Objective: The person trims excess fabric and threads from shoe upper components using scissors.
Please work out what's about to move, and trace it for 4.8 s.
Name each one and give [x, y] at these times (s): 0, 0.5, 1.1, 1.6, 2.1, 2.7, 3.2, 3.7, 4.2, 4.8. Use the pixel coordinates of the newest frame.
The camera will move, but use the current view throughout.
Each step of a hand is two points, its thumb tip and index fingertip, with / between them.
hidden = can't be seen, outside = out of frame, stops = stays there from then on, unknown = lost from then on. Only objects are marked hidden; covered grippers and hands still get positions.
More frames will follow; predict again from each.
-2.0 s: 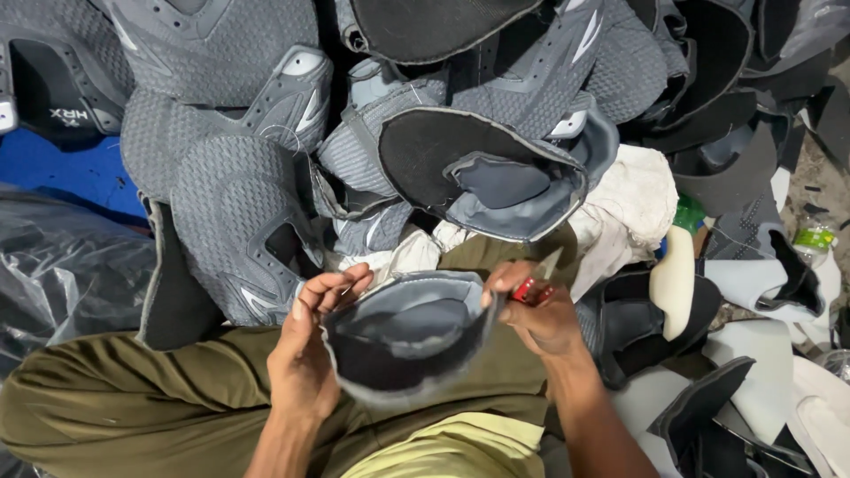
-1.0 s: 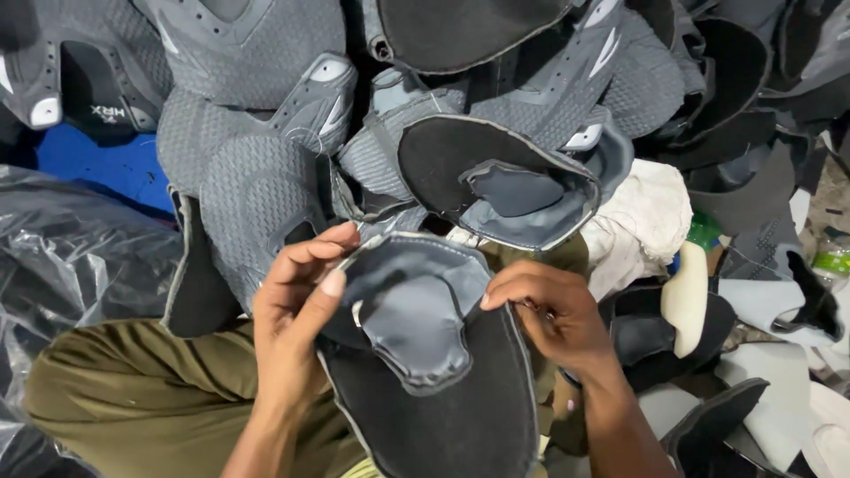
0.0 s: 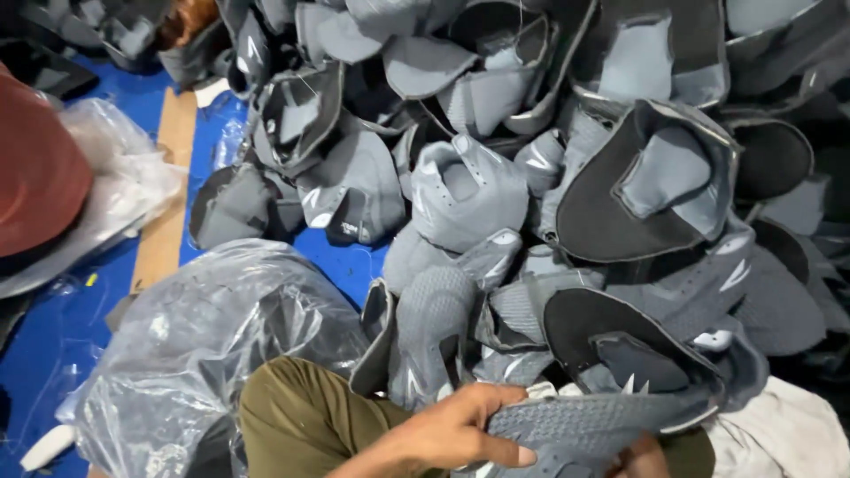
red-handled thread snips: [635, 390] [646, 445] outside outside outside outside outside outside outside outside
grey knit shoe upper: [627, 345] [627, 345] [703, 419] [732, 437] outside outside outside outside outside outside
grey shoe upper with black lining: [677, 292] [677, 292] [677, 292] [677, 292] [701, 413] [705, 346] [711, 383] stops
left hand: [524, 453]/[535, 426] [102, 85]/[96, 77] [581, 367]/[562, 326] [647, 395]/[604, 387] outside outside/[718, 450] outside outside outside outside
right hand: [613, 443]/[609, 429] [632, 452]/[603, 434] outside/[687, 477] outside outside outside outside outside outside outside

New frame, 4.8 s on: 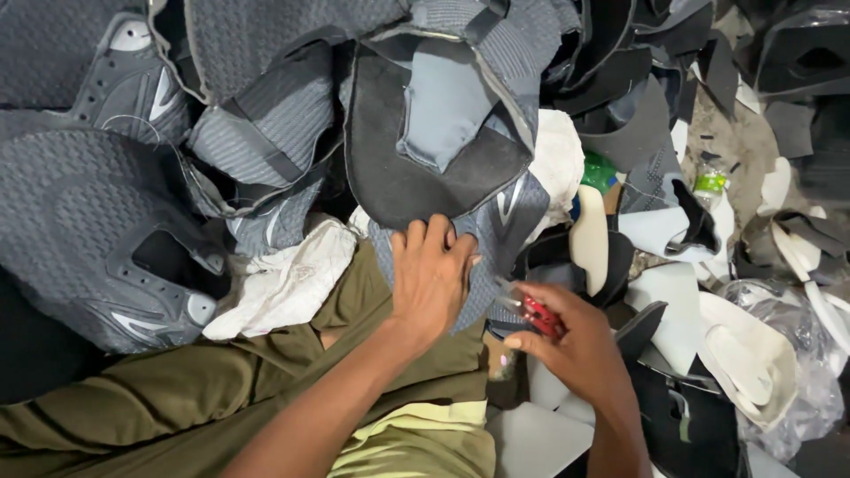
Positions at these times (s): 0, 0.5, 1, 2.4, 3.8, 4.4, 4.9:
red-handled thread snips: [531, 308] [487, 290] [479, 282] [458, 285] [445, 292] [563, 253] [521, 240]
grey knit shoe upper: [478, 252] [457, 281] [453, 284] [438, 287] [433, 288] [458, 277] [436, 245]
left hand: [474, 257]/[470, 249] [446, 241]/[438, 247] [446, 247]/[438, 254] [404, 285]/[402, 282] [367, 281]/[364, 270] [455, 359]/[425, 274] [398, 315]/[405, 252]
right hand: [508, 340]/[522, 288] [473, 305]/[495, 276] [466, 289]/[487, 283] [446, 294]/[464, 279] [442, 302]/[472, 295] [537, 255]/[533, 258] [497, 247]/[482, 248]

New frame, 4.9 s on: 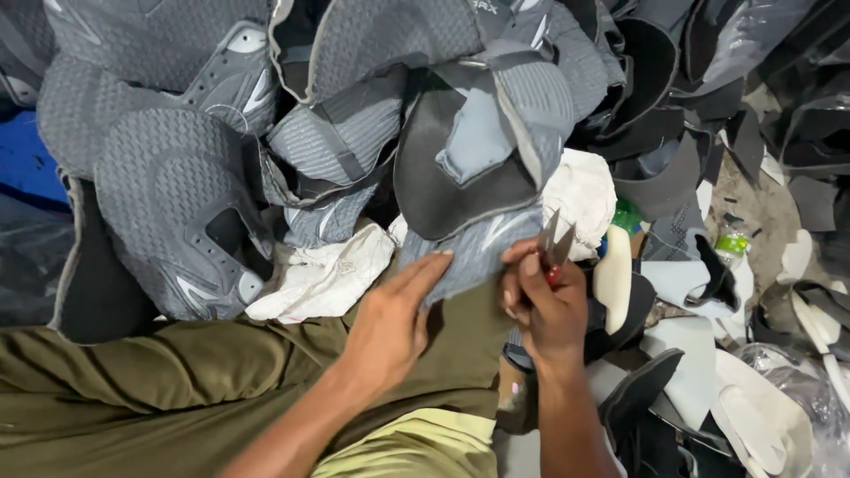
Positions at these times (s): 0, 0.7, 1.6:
red-handled thread snips: [554, 255] [590, 270] [517, 246]
grey knit shoe upper: [471, 252] [500, 269] [483, 264]
left hand: [427, 315]/[441, 255] [454, 304]/[461, 292] [428, 256]/[415, 283]
right hand: [531, 259]/[514, 260] [555, 267]/[548, 262] [491, 239]/[489, 239]

